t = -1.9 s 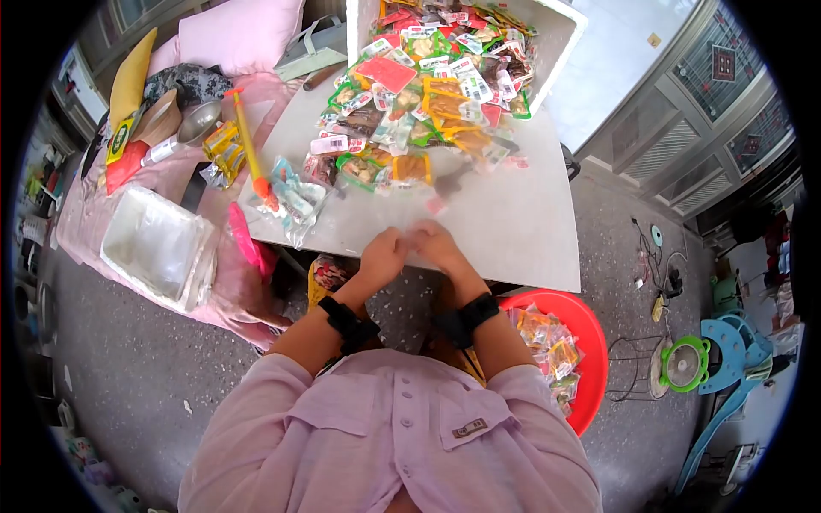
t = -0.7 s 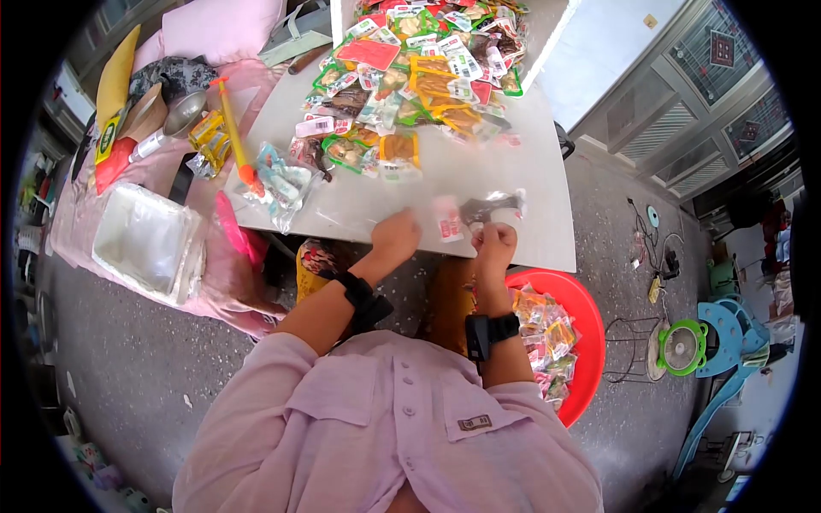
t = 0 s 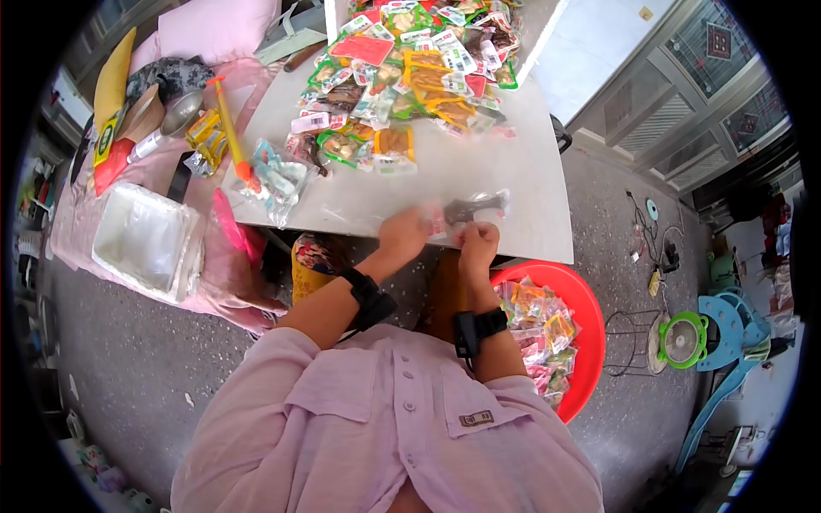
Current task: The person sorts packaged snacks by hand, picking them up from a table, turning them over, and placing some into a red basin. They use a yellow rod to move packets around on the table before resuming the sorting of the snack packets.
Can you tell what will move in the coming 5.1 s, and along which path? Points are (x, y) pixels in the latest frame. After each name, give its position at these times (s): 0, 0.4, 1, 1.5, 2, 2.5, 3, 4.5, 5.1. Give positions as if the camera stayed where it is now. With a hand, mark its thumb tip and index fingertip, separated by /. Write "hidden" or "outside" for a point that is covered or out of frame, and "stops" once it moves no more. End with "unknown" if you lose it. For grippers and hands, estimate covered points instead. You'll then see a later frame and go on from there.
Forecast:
clear plastic bag: (391, 208) (395, 209) (403, 206) (412, 207) (410, 199) (408, 194) (412, 194) (405, 197) (404, 198)
dark snack packet with pink label: (472, 209) (443, 209) (437, 206) (415, 203) (412, 188) (406, 180) stops
dark snack packet with pink label: (304, 150) (304, 150) (304, 150) (304, 150) (304, 150) (299, 146) (298, 144) (479, 198) (477, 238)
left hand: (424, 220)/(421, 217) (421, 227)/(419, 224) (418, 226)/(417, 224) (433, 233)/(436, 228) (374, 187)/(372, 173) (332, 177)/(318, 165) (314, 155)/(310, 152) (435, 238)/(429, 230) (433, 226)/(427, 227)
right hand: (469, 223)/(472, 225) (453, 235)/(450, 235) (476, 206)/(475, 218) (463, 217)/(461, 219) (447, 221)/(447, 218) (447, 213)/(445, 204) (455, 221)/(457, 213) (494, 231)/(496, 228) (502, 264)/(500, 261)

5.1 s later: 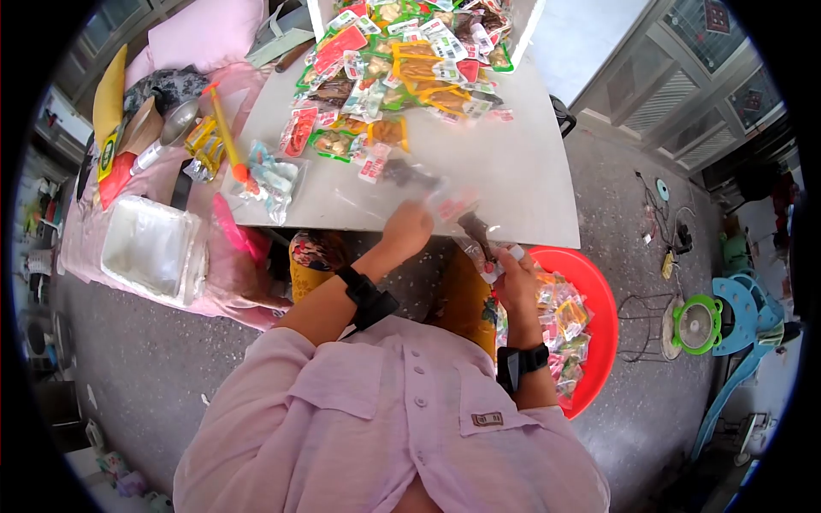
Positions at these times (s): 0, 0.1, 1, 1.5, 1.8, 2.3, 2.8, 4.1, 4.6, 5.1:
dark snack packet with pink label: (472, 227) (462, 230) (408, 200) (377, 191) (370, 185) (381, 190) stops
dark snack packet with pink label: (486, 105) (486, 105) (486, 105) (486, 105) (486, 105) (486, 105) (487, 104) (489, 269) (496, 261) (476, 250)
left hand: (428, 216)/(423, 217) (433, 216)/(428, 217) (434, 227)/(430, 226) (435, 222)/(430, 223) (423, 215)/(418, 197) (398, 201)/(392, 180) (397, 201)/(392, 179) (460, 251)/(463, 239) (446, 228)/(441, 211) (430, 219)/(427, 220)
right hand: (501, 252)/(499, 249) (491, 248)/(490, 246) (446, 214)/(445, 216) (429, 208)/(423, 209) (450, 208)/(447, 209) (500, 146)/(501, 141) (499, 115)/(499, 114) (527, 282)/(516, 266) (524, 269)/(515, 260) (502, 252)/(497, 246)

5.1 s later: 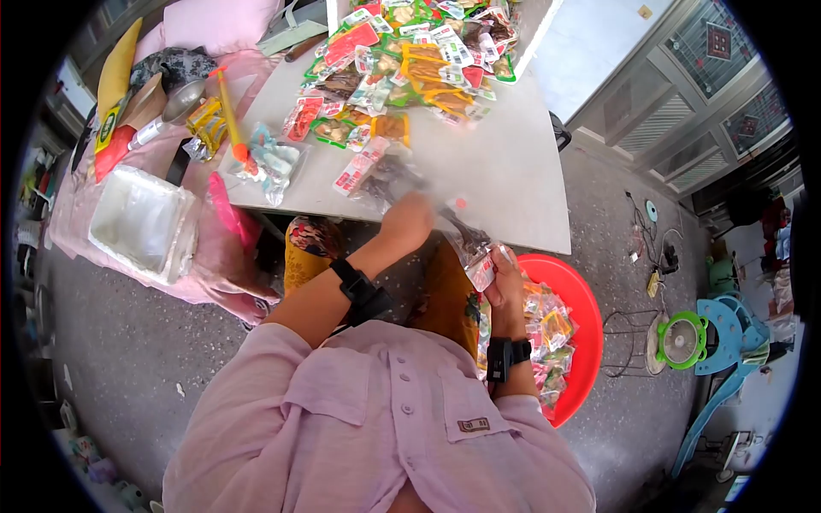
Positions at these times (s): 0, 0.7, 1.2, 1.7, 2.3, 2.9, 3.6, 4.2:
clear plastic bag: (389, 183) (392, 186) (393, 190) (394, 192) (400, 192) (426, 300) (545, 306) hidden
dark snack packet with pink label: (377, 182) (380, 185) (381, 189) (377, 188) (399, 187) hidden hidden hidden
dark snack packet with pink label: (472, 244) (437, 227) (422, 211) (412, 197) hidden hidden hidden hidden
left hand: (428, 210)/(425, 211) (433, 225)/(430, 222) (432, 226)/(429, 225) (428, 233)/(426, 224) (408, 222)/(416, 213) (427, 279)/(440, 270) (342, 250)/(344, 242) (311, 250)/(313, 243)
right hand: (496, 248)/(491, 243) (458, 218)/(451, 215) (445, 216)/(442, 218) (433, 209)/(431, 203) (455, 227)/(479, 203) (455, 302)/(462, 295) (574, 308)/(573, 309) (494, 280)/(497, 276)

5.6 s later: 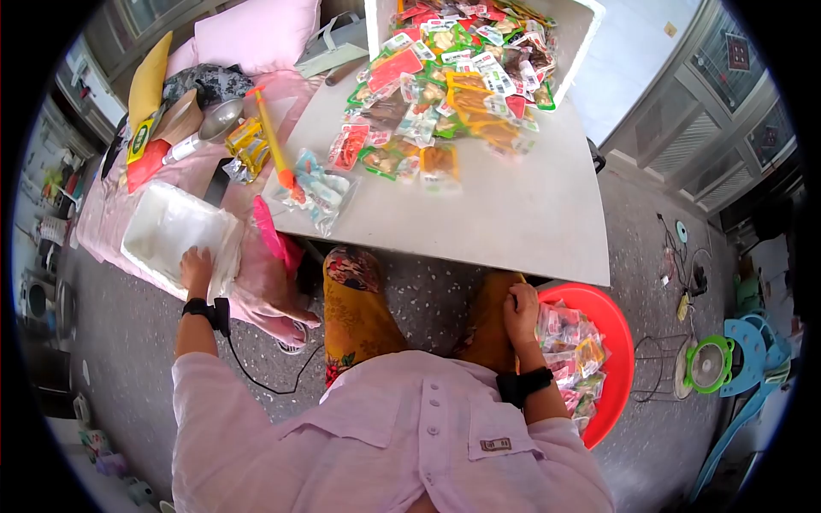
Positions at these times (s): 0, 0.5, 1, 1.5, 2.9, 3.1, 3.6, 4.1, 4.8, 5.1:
yellow rod with orange ends: (273, 141) (273, 141) (273, 141) (264, 131) (462, 198) (461, 228) (487, 165) (503, 235) (532, 171) (524, 206)
left hand: (202, 251)/(198, 251) (207, 247)/(201, 246) (261, 178)/(255, 178) (268, 146)/(275, 147) (369, 274)/(370, 264) (371, 275)/(370, 266) (376, 272)/(375, 267) stops
right hand: (512, 296)/(513, 291) (512, 296)/(512, 290) (511, 293)/(510, 289) (513, 292)/(515, 286) (503, 309)/(512, 282) (499, 352)/(509, 322) (503, 234)/(511, 212) (529, 341)/(534, 313) (536, 244)/(545, 227) (534, 286)/(541, 264)

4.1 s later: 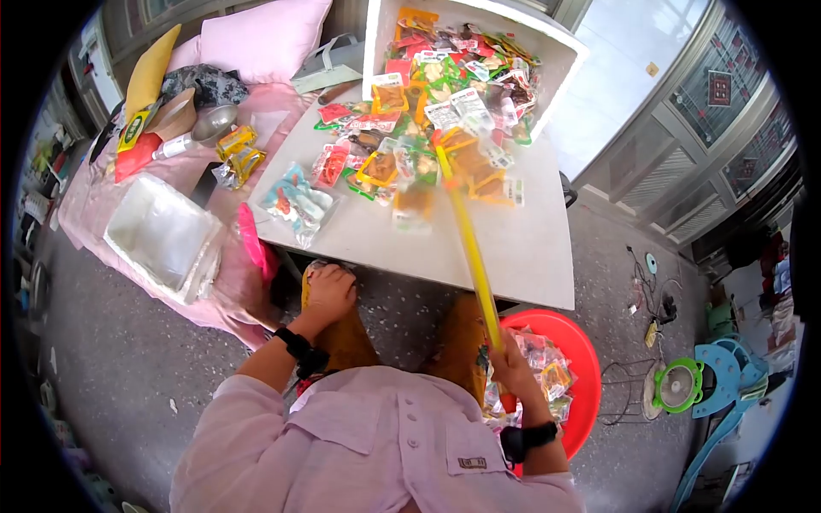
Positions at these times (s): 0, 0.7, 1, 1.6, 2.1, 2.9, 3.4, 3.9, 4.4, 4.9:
yellow rod with orange ends: (473, 256) (504, 199) (495, 231) (499, 277) (506, 221) (528, 203) (526, 192) (524, 267) (517, 217) (514, 260)
small orange snack packet with white end: (413, 206) (413, 206) (413, 206) (413, 206) (407, 242) (418, 238) stops
large orange snack packet: (493, 189) (493, 189) (493, 189) (485, 225) stops
left hand: (351, 289)/(352, 280) (355, 288)/(357, 280) (354, 287)/(353, 281) (358, 289)/(358, 280) (402, 276)/(401, 269) (427, 279)/(430, 271) (425, 279)/(426, 271) (424, 277)/(425, 269) (424, 277)/(423, 270) (418, 272)/(415, 265)
right hand: (495, 355)/(500, 330) (504, 266)/(513, 252) (500, 305)/(508, 285) (498, 374)/(509, 351) (514, 296)/(525, 276) (532, 279)/(543, 259) (518, 246)/(529, 232) (518, 340)/(526, 318) (521, 282)/(529, 264) (513, 344)/(521, 322)

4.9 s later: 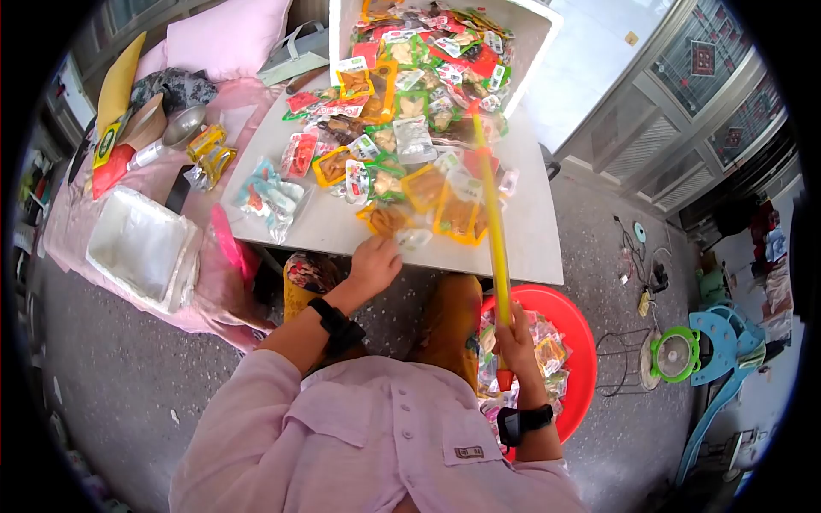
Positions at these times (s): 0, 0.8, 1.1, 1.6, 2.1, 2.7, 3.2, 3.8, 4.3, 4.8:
yellow rod with orange ends: (495, 237) (330, 191) (256, 155) (252, 133) stops
left hand: (396, 257)/(392, 250) (379, 297)/(385, 287) (271, 191)/(276, 199) (223, 178)/(223, 176) (157, 266)/(156, 269) (162, 257)/(160, 261) (171, 247)/(167, 248) (177, 254)/(174, 259) (167, 259)/(166, 263) (165, 225)/(166, 232)
right hand: (501, 325)/(507, 301) (378, 278)/(383, 255) (399, 285)/(400, 268) (423, 275)/(424, 264) stops

